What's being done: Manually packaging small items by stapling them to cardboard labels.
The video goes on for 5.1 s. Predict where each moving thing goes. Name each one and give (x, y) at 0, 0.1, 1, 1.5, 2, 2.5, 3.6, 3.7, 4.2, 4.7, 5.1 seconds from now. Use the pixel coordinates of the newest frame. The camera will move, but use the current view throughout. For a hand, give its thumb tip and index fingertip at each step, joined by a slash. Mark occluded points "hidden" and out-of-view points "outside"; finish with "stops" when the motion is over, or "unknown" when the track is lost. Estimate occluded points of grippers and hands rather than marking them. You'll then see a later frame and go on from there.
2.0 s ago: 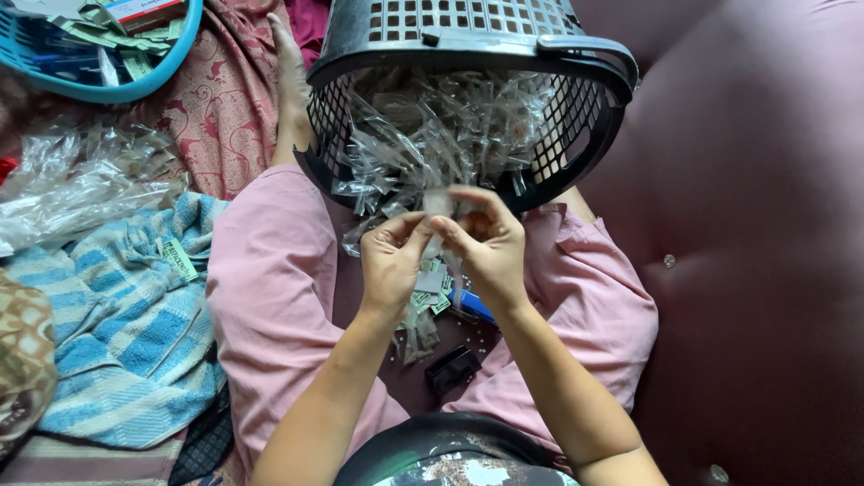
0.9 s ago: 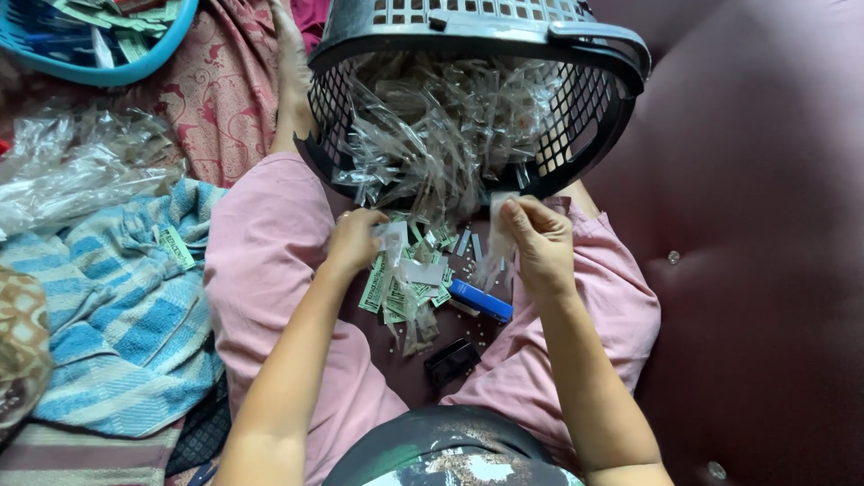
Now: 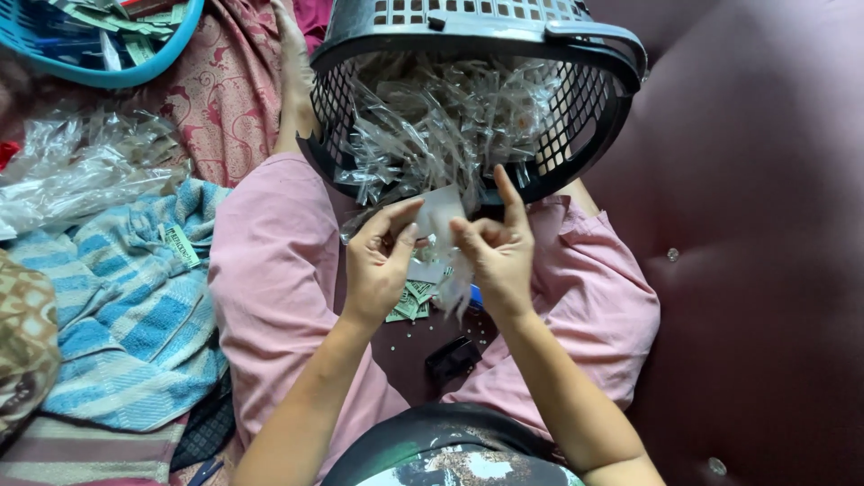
blue stapler: (475, 296) (475, 296) (475, 296) (479, 279) (459, 167) (463, 191) (500, 308) stops
white cardboard label with packets attached: (437, 211) (443, 209) (439, 216) (419, 219) (435, 229) (446, 226) (484, 250) stops
bunch of clear plastic packets: (454, 257) (446, 256) (439, 250) (427, 244) (439, 253) (449, 257) (458, 302) stops
bunch of clear plastic packets: hidden hidden hidden hidden hidden hidden hidden hidden (457, 165) (473, 197) (461, 214)
left hand: (414, 223)/(422, 198) (422, 225)/(426, 196) (439, 229)/(435, 233) (413, 232)/(395, 251) (433, 238)/(419, 255) (452, 239)/(442, 255) (431, 151)/(427, 148) (432, 138)/(425, 134) (461, 164)/(461, 156) (479, 206)/(444, 161) (465, 205)/(465, 205)
right hand: (455, 220)/(501, 171) (444, 222)/(499, 172) (443, 223)/(446, 219) (474, 292)/(485, 276) (430, 152)/(429, 164) (494, 146)/(458, 188) (462, 165)/(477, 168) (467, 174)/(472, 173) (450, 199)/(455, 192) (473, 195)/(470, 181) (467, 180)/(461, 181)

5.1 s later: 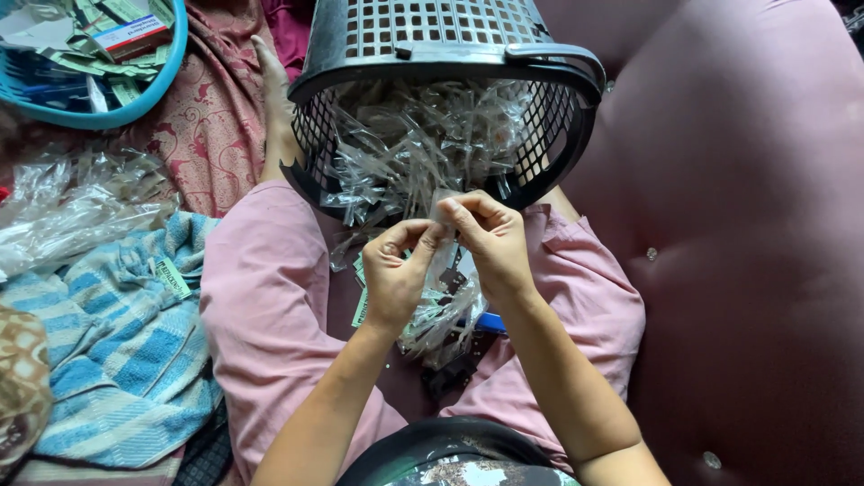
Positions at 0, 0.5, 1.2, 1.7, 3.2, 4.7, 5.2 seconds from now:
bunch of clear plastic packets: (441, 232) (392, 226) (434, 221) (413, 234) (419, 222) (426, 241) (381, 242)
left hand: (445, 223)/(445, 224) (394, 217)/(397, 217) (437, 216)/(439, 215) (411, 220)/(413, 219) (421, 212)/(423, 215) (423, 233)/(430, 235) (360, 216)/(370, 212)
right hand: (444, 200)/(440, 201) (452, 170)/(455, 169) (437, 228)/(435, 216) (421, 219)/(425, 212) (425, 252)/(420, 243) (447, 204)/(440, 228) (431, 258)/(431, 249)

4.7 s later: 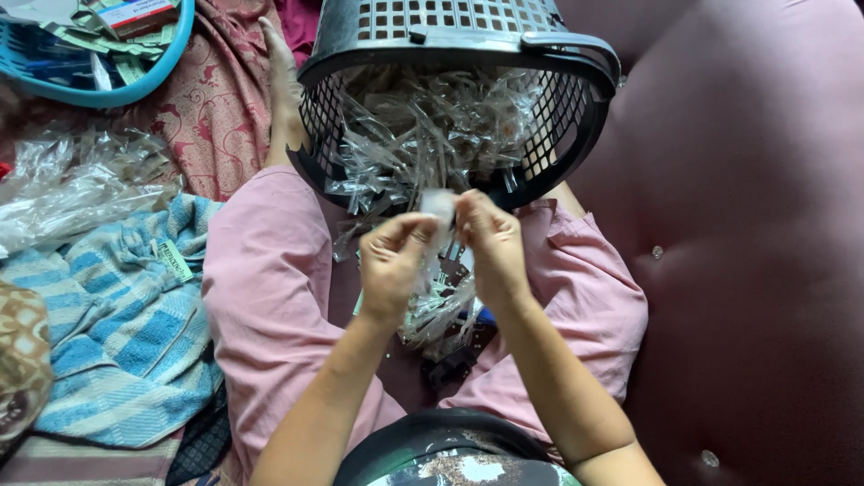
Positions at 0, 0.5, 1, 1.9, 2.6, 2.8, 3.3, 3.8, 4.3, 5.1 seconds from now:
white cardboard label with packets attached: (477, 261) (477, 261) (477, 261) (477, 261) (477, 261) (477, 261) (478, 263) (478, 265) (479, 267) (436, 203)
bunch of clear plastic packets: (444, 313) (444, 313) (444, 313) (444, 313) (444, 313) (444, 313) (444, 313) (444, 313) (466, 311) hidden
bunch of clear plastic packets: (435, 227) (389, 227) (376, 198) (407, 209) (463, 242) (472, 234) (452, 224) (464, 224) (580, 231) (441, 243)
left hand: (432, 219)/(439, 221) (369, 201)/(379, 196) (375, 197)/(384, 201) (405, 207)/(410, 209) (465, 242)/(468, 249) (461, 244)/(466, 243) (450, 216)/(456, 219) (453, 216)/(457, 214) (478, 267)/(461, 249) (418, 215)/(421, 209)
right hand: (457, 190)/(449, 215) (440, 244)/(441, 235) (455, 185)/(471, 175) (443, 157)/(446, 150) (469, 193)/(458, 180) (464, 194)/(465, 190) (446, 217)/(450, 208) (468, 196)/(465, 198) (605, 192)/(603, 193) (433, 220)/(482, 171)

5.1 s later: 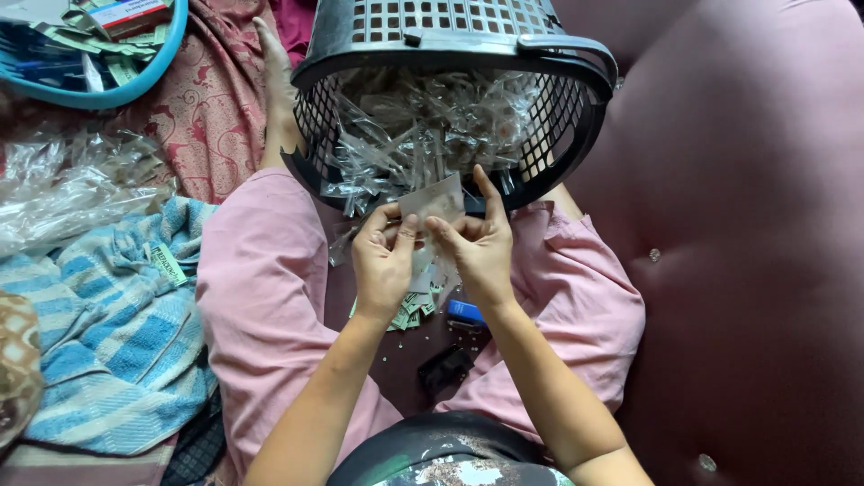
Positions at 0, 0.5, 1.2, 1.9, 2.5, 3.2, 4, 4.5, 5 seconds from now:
blue stapler: (467, 313) (467, 313) (470, 313) (470, 165) (478, 190) (469, 190) (486, 218) (494, 214) (488, 173)
white cardboard label with packets attached: (432, 203) (442, 212) (423, 212) (440, 221) (453, 225) (451, 238) (420, 191) (420, 189) (445, 212)
bunch of clear plastic packets: (437, 243) (440, 248) (424, 251) (437, 258) (452, 259) (450, 264) (422, 241) (425, 234) (433, 248)
left hand: (414, 215)/(417, 208) (428, 224)/(428, 218) (410, 227)/(404, 236) (432, 228)/(427, 239) (452, 231)/(447, 242) (455, 235)/(446, 246) (399, 216)/(393, 217) (406, 210)/(402, 211) (421, 225)/(420, 234)
right hand: (429, 220)/(479, 170) (426, 228)/(442, 200) (465, 334)/(472, 296) (449, 154)/(441, 147) (518, 152)/(480, 192) (504, 146)/(466, 188) (490, 171)/(446, 193) (502, 170)/(455, 198) (486, 151)/(476, 176)

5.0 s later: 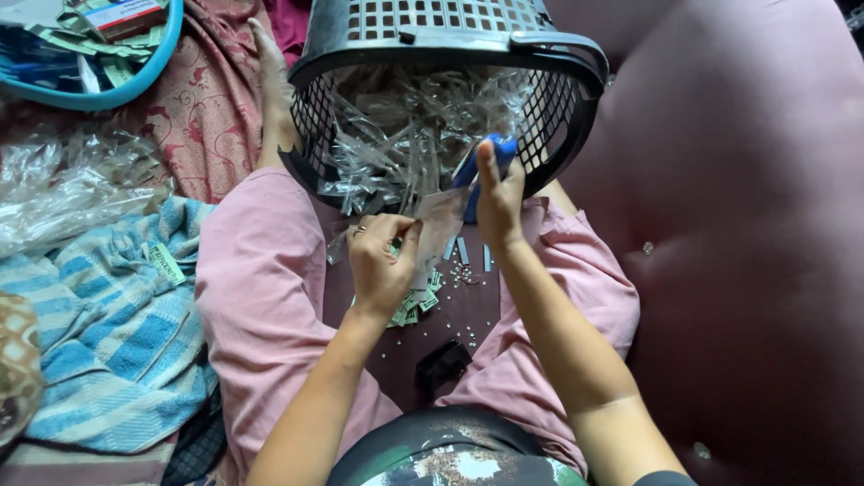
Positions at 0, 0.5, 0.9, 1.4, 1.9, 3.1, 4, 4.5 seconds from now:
blue stapler: (483, 170) (480, 192) (490, 198) (455, 321) stops
white cardboard label with packets attached: (441, 209) (449, 227) (405, 213) outside hidden hidden hidden hidden
bunch of clear plastic packets: (431, 246) (436, 259) (412, 258) (79, 169) hidden hidden hidden hidden
bunch of clear plastic packets: hidden hidden hidden hidden hidden (404, 196) (406, 219) (391, 225)
left hand: (418, 223)/(418, 232) (452, 232)/(441, 240) (401, 222)/(397, 222) outside unknown
right hand: (481, 148)/(472, 174) (520, 156)/(472, 193) (496, 180)/(485, 195) (422, 280)/(445, 272) (413, 201)/(435, 211) (410, 223)/(405, 219) (401, 195)/(406, 197) (431, 189)/(434, 186)

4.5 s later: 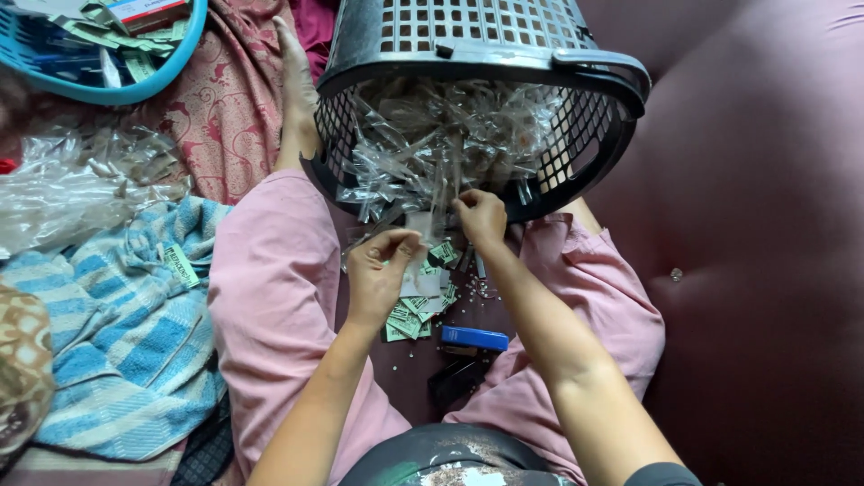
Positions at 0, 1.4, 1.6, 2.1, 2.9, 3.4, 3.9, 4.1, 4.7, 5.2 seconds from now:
bunch of clear plastic packets: (417, 243) (439, 235) (443, 246) (414, 240) (430, 243) (424, 247) (439, 254) (431, 245) (408, 252) (437, 248)
left hand: (420, 233)/(422, 234) (442, 233)/(447, 236) (445, 235)/(449, 235) (414, 230)/(417, 233) (432, 240)/(432, 239) (425, 237)/(429, 236) (435, 236)/(443, 238) (432, 241)/(433, 241) (411, 231)/(409, 232) (438, 240)/(440, 240)
right hand: (453, 201)/(456, 197) (436, 234)/(448, 209) (440, 224)/(443, 218) (465, 187)/(468, 182) (422, 255)/(421, 249) (452, 220)/(454, 213) (436, 223)/(440, 224) (427, 220)/(431, 221) (427, 187)/(433, 181) (445, 251)/(452, 251)

